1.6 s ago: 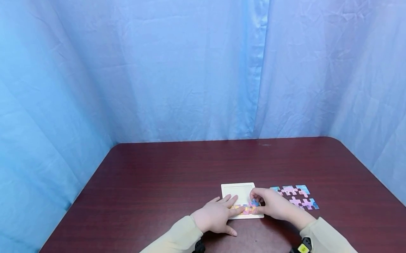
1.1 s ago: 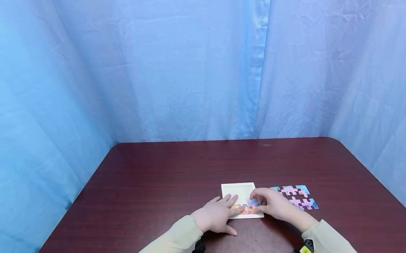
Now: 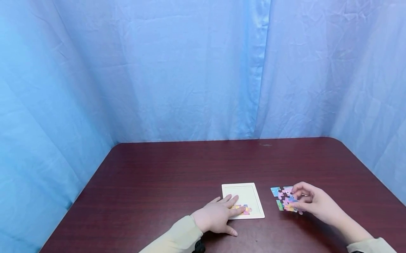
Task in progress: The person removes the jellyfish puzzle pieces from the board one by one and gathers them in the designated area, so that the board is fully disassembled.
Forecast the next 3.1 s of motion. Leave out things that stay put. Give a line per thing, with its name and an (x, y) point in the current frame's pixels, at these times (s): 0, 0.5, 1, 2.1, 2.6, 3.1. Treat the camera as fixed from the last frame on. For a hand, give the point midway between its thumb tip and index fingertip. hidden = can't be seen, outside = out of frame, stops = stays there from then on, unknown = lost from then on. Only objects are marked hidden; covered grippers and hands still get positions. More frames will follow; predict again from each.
blue, pink and yellow corner puzzle piece: (291, 204) (317, 213) (324, 219) stops
right hand: (293, 198) (316, 206) (324, 215) (321, 214) (321, 214) (306, 209)

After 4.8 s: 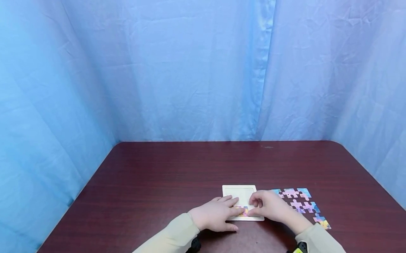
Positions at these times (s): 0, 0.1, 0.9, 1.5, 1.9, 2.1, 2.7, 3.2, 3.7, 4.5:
left hand: (244, 219) (242, 220) (230, 225) stops

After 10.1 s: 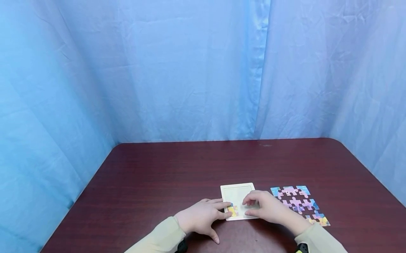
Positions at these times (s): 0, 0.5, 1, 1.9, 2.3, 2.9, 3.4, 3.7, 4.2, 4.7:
yellow corner puzzle piece with blue tab: (232, 211) (232, 211) (232, 212) (232, 211) (233, 210) (233, 211) (241, 209) (248, 208) (261, 203) (272, 204)
right hand: (247, 207) (240, 207) (238, 207) (237, 208) (237, 208) (235, 208) (242, 205) (247, 204) (261, 199) (273, 200)

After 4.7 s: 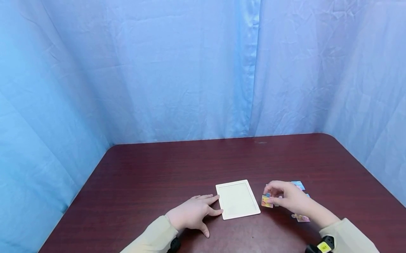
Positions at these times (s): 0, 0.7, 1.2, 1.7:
yellow corner puzzle piece with blue tab: (267, 201) (288, 216) stops
right hand: (268, 197) (286, 213) stops

